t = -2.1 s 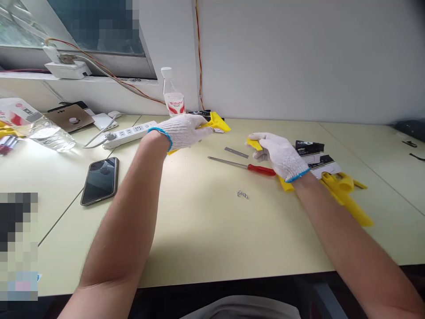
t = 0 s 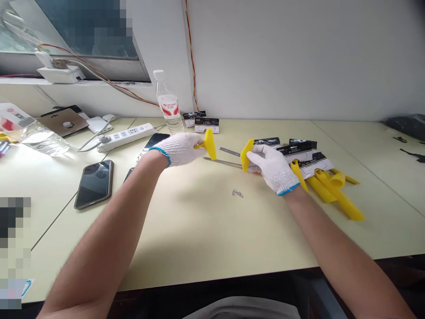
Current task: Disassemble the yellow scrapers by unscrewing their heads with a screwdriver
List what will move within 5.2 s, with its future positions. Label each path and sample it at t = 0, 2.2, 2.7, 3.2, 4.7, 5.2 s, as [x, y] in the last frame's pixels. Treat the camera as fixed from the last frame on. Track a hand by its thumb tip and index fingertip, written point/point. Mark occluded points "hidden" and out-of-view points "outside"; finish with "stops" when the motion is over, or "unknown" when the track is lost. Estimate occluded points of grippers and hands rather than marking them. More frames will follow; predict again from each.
yellow scraper handle: hidden [229, 163] [229, 163] [229, 163] [194, 139] [197, 145]
yellow scraper head cover plate: [246, 154] [235, 164] [235, 164] [235, 164] [226, 138] [226, 138]
right hand: [249, 151]/[249, 148] [238, 160]/[238, 155] [240, 159]/[239, 155] [239, 159]/[241, 153] unknown

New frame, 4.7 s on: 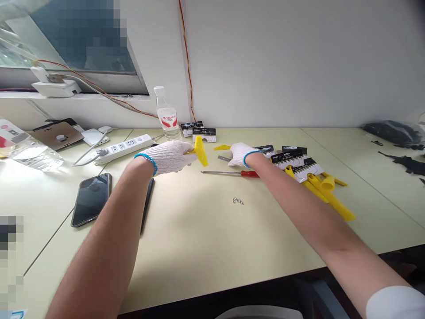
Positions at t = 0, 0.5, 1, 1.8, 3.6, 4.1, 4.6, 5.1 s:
yellow scraper handle: [197, 151] [198, 156] [201, 159] [217, 162] [218, 165] [219, 166] stops
metal scraper blade: [224, 159] [223, 161] [218, 164] [225, 164] [226, 165] stops
left hand: [199, 163]/[192, 164] [200, 168]/[187, 169] [200, 173]/[194, 173] [215, 171]/[209, 172] [220, 166]/[213, 175] unknown

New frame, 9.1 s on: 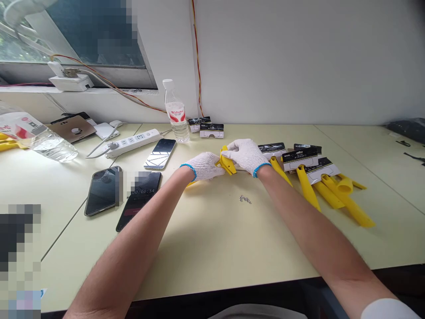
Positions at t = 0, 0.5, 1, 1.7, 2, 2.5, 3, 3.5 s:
metal scraper blade: hidden hidden hidden hidden [228, 157] [229, 160] [230, 160] [235, 172]
left hand: [227, 172]/[222, 175] [225, 169]/[221, 171] [227, 166]/[225, 171] [234, 161]/[224, 171] [224, 160]/[216, 169] [224, 163]/[217, 170] [226, 164]/[219, 172] [230, 167]/[220, 174]
right hand: [224, 149]/[227, 145] [225, 150]/[228, 145] [225, 154]/[229, 150] [228, 157]/[231, 153] [240, 170]/[242, 172] [246, 198]/[244, 202] [234, 180]/[235, 175] [232, 156]/[234, 161]

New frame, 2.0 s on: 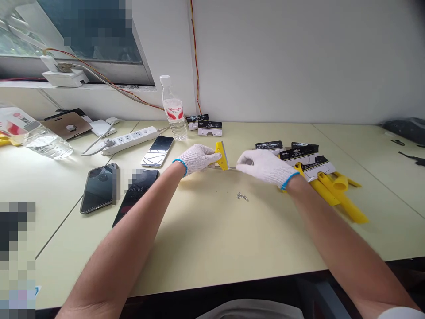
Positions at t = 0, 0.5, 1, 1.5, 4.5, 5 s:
yellow scraper handle: [218, 157] [219, 159] [221, 160] [225, 165] [212, 142] [212, 143]
yellow scraper head cover plate: [222, 156] [222, 158] [223, 159] [227, 164] [216, 140] [216, 141]
metal scraper blade: [225, 154] [226, 157] [227, 158] [232, 169] [220, 138] [220, 139]
left hand: [221, 158]/[213, 166] [221, 160]/[214, 168] [223, 162]/[216, 170] [227, 164]/[217, 171] [216, 150]/[210, 153] [218, 153]/[212, 155]
right hand: [237, 167]/[239, 169] [242, 195]/[241, 199] [231, 177]/[232, 173] [230, 154]/[231, 159] [240, 192]/[245, 195] [240, 191]/[244, 195]

